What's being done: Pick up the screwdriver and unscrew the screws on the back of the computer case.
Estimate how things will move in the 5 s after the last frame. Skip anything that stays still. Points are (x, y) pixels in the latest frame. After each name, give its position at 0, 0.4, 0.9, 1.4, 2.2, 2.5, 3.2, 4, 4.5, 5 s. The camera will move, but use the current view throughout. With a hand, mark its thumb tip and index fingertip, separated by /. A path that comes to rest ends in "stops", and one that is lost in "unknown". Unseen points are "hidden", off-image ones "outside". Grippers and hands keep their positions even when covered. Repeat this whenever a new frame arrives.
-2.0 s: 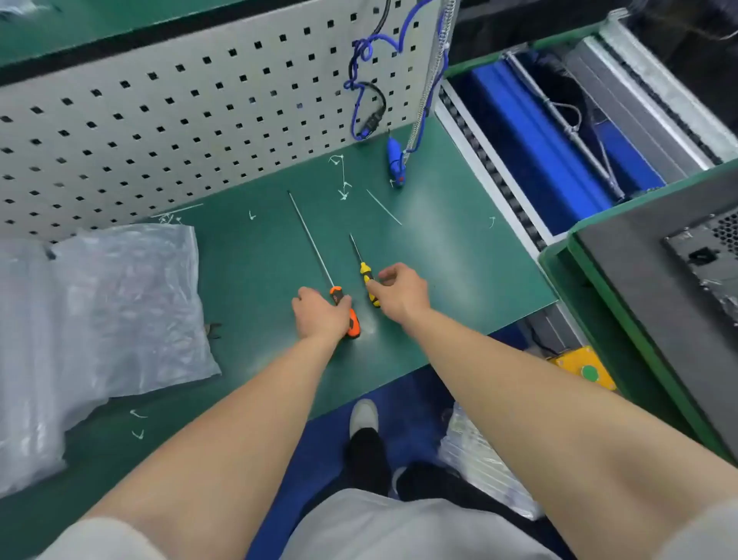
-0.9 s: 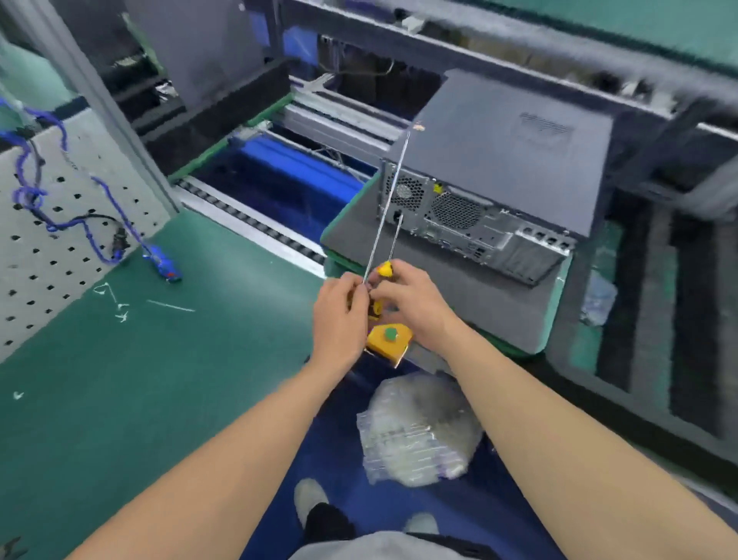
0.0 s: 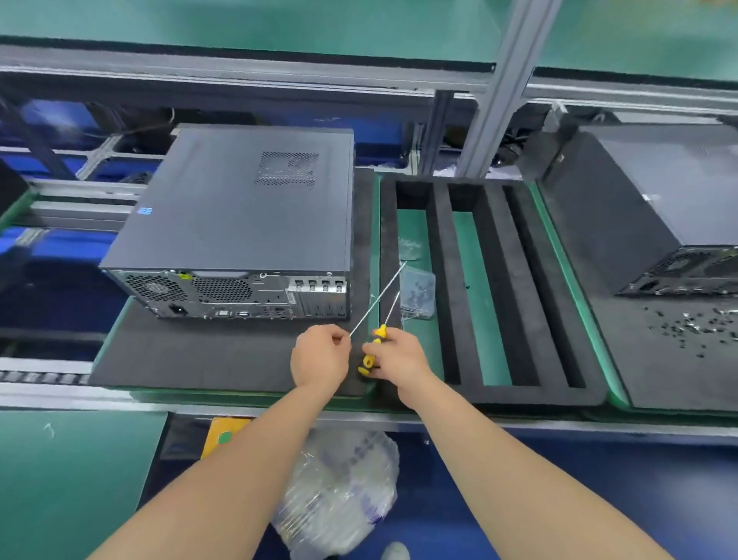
orange-handled long screwdriver: (356, 328) (331, 331) (314, 332) (291, 337) stops
yellow-handled screwdriver: (381, 333) (376, 328) (370, 324) (367, 304) (326, 332) (332, 332) (337, 324) (325, 329) (338, 324) (322, 329)
left hand: (342, 336)/(350, 339) (318, 329)/(326, 329) (311, 334)/(312, 316) (314, 277)/(337, 278) (326, 287)/(341, 287) (329, 289)/(342, 287) (331, 287)/(341, 288) (323, 293)/(342, 289) (342, 290)/(339, 293) (324, 296)/(345, 290)
right hand: (365, 351)/(368, 345) (358, 343)/(369, 333) (355, 345)/(362, 330) (366, 298)/(346, 307) (331, 321)/(318, 334) (336, 325)/(322, 334) (325, 323)/(330, 337) (308, 335)/(319, 343) (319, 324)/(347, 324) (319, 338)/(301, 342)

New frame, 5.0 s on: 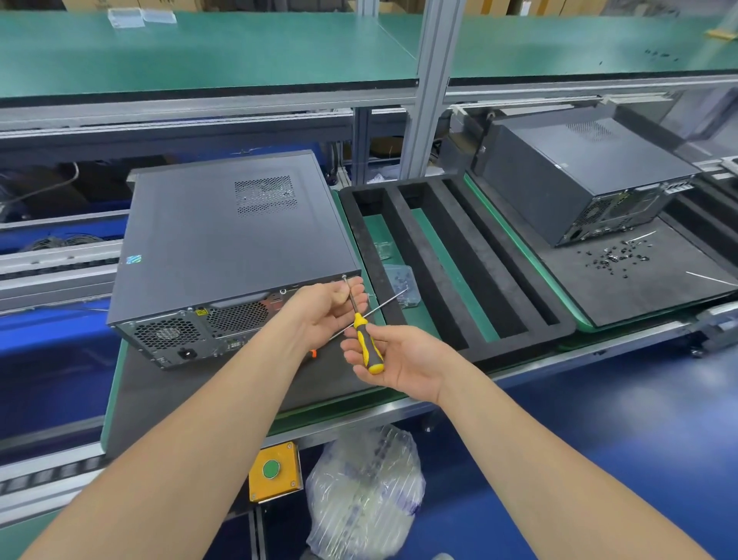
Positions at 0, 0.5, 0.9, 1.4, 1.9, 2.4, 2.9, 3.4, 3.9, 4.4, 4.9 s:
yellow-handled screwdriver: (360, 322) (361, 324) (362, 327) (364, 321) (369, 333) (390, 355) (391, 352) (401, 345) (397, 345) (333, 321) (208, 362)
small silver screw: (344, 278) (345, 277) (344, 277) (342, 278) (343, 309) (343, 336) hidden hidden hidden hidden hidden
left hand: (345, 296)/(363, 286) (354, 288)/(357, 292) (356, 292)/(358, 293) (344, 284)/(356, 284) (345, 288)/(358, 286) (334, 366)/(332, 363) (347, 330)/(350, 322) (330, 341)/(328, 341) (316, 340)/(340, 322) (275, 361)/(280, 347) (189, 321)/(214, 315)
right hand: (360, 329)/(342, 340) (351, 338)/(371, 327) (351, 308)/(357, 336) (350, 328)/(363, 335) (359, 341)/(372, 344) (387, 366)/(385, 369) (386, 361)/(381, 363) (397, 353)/(391, 353) (392, 352)/(387, 354) (319, 328)/(312, 338) (210, 356)/(196, 379)

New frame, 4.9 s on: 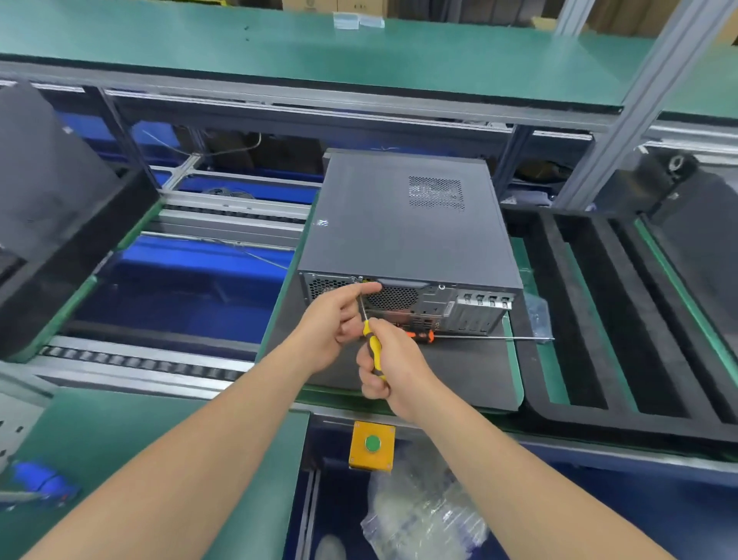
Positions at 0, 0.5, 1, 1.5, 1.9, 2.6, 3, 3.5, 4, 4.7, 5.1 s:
yellow-handled screwdriver: (368, 329) (367, 328) (359, 326) (354, 324) (357, 325) (359, 322) (365, 326) (352, 326) (360, 324) (362, 331) (373, 355)
small silver screw: (359, 278) (359, 277) (359, 278) (356, 278) (358, 278) (357, 279) (359, 279) (357, 278) (358, 278) (361, 282) (355, 302)
left hand: (360, 289)/(378, 290) (361, 285)/(380, 287) (366, 283)/(370, 299) (359, 285)/(372, 293) (372, 285)/(364, 308) (357, 289)/(369, 301) (372, 284)/(365, 306) (353, 289)/(368, 299) (368, 283)/(371, 298) (360, 284)/(369, 288) (348, 308)/(349, 307)
right hand: (371, 325)/(354, 340) (366, 326)/(351, 339) (340, 319)/(352, 332) (346, 335)/(333, 338) (326, 334)/(361, 328) (353, 327)/(336, 335) (352, 340)/(366, 332) (346, 335)/(325, 338) (323, 327)/(332, 332) (360, 330)/(344, 342) (370, 355)/(356, 369)

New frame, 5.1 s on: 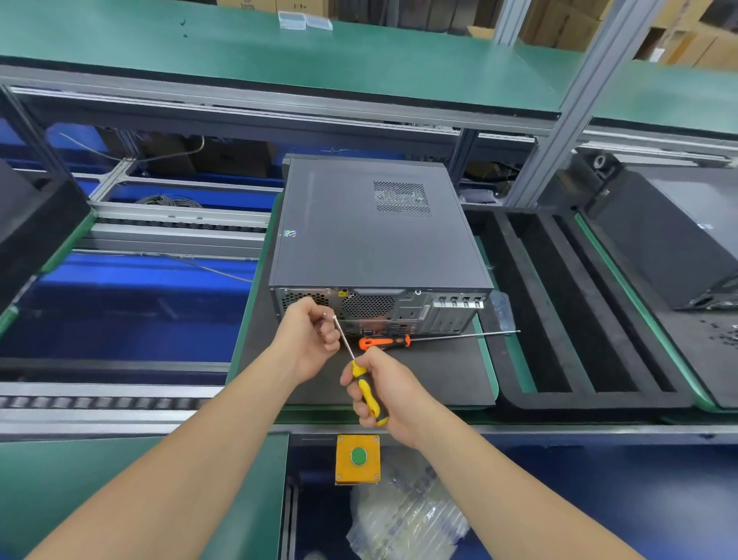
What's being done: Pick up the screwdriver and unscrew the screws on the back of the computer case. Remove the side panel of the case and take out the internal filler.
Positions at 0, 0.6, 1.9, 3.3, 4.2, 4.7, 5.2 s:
yellow-handled screwdriver: (357, 368) (455, 339) (618, 326) (401, 285) (411, 304) (416, 301) (422, 238)
left hand: (326, 321)/(328, 320) (416, 343)/(428, 328) (570, 304)/(567, 318) (377, 283)/(388, 248) (380, 263)/(392, 238) (358, 299)/(400, 250) (350, 261)/(378, 212)
right hand: (354, 368)/(342, 385) (426, 333)/(433, 357) (604, 326)/(606, 335) (383, 280)/(402, 303) (382, 280)/(381, 297) (388, 275)/(382, 297) (405, 278)/(427, 247)

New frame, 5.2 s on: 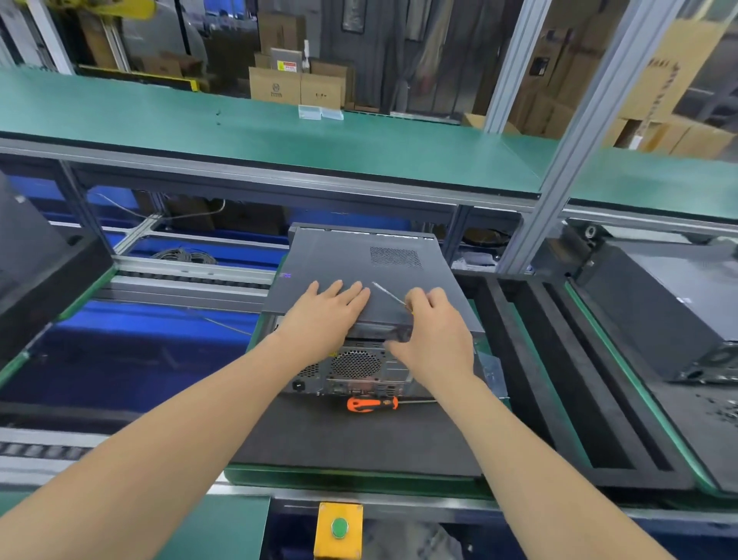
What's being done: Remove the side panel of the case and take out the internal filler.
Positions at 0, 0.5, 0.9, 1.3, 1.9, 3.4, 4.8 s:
yellow-handled screwdriver: (405, 305) (401, 287) (398, 269) (511, 230) (654, 245) (599, 258) (416, 285)
dark gray case side panel: (371, 275) (368, 263) (367, 244) (492, 213) (640, 239) (622, 307) (592, 286)
left hand: (340, 323)/(367, 280) (294, 300)/(257, 283) (367, 240)/(399, 236) (491, 224)/(526, 230) (646, 246)/(671, 269) (589, 274)/(588, 293) (373, 303)/(377, 292)
right hand: (389, 341)/(409, 314) (412, 305)/(395, 281) (432, 280)/(410, 270) (549, 258)/(535, 250) (661, 261)/(670, 262) (595, 266)/(608, 263) (422, 288)/(411, 287)

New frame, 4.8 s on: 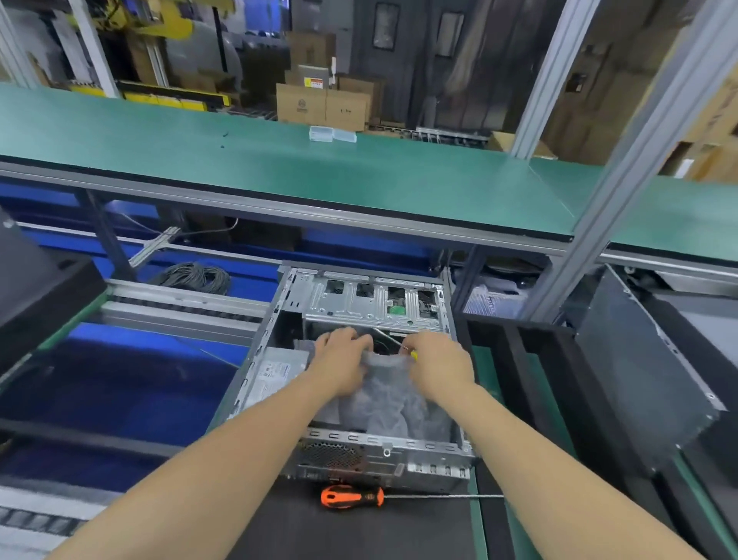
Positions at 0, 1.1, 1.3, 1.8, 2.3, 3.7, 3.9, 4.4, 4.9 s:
yellow-handled screwdriver: (413, 352) (424, 313) (394, 313) (402, 329) (390, 378) hidden hidden hidden hidden
translucent white plastic filler: (383, 395) (376, 337) (366, 337) (352, 343) (336, 385) hidden hidden hidden hidden
left hand: (362, 366)/(368, 352) (345, 269)/(356, 285) (382, 298)/(356, 291) (349, 338)/(342, 324) (361, 365)/(356, 362) unknown
right hand: (420, 356)/(407, 353) (393, 304)/(400, 312) (367, 298)/(357, 307) (363, 339)/(377, 322) (352, 386)/(348, 357) unknown

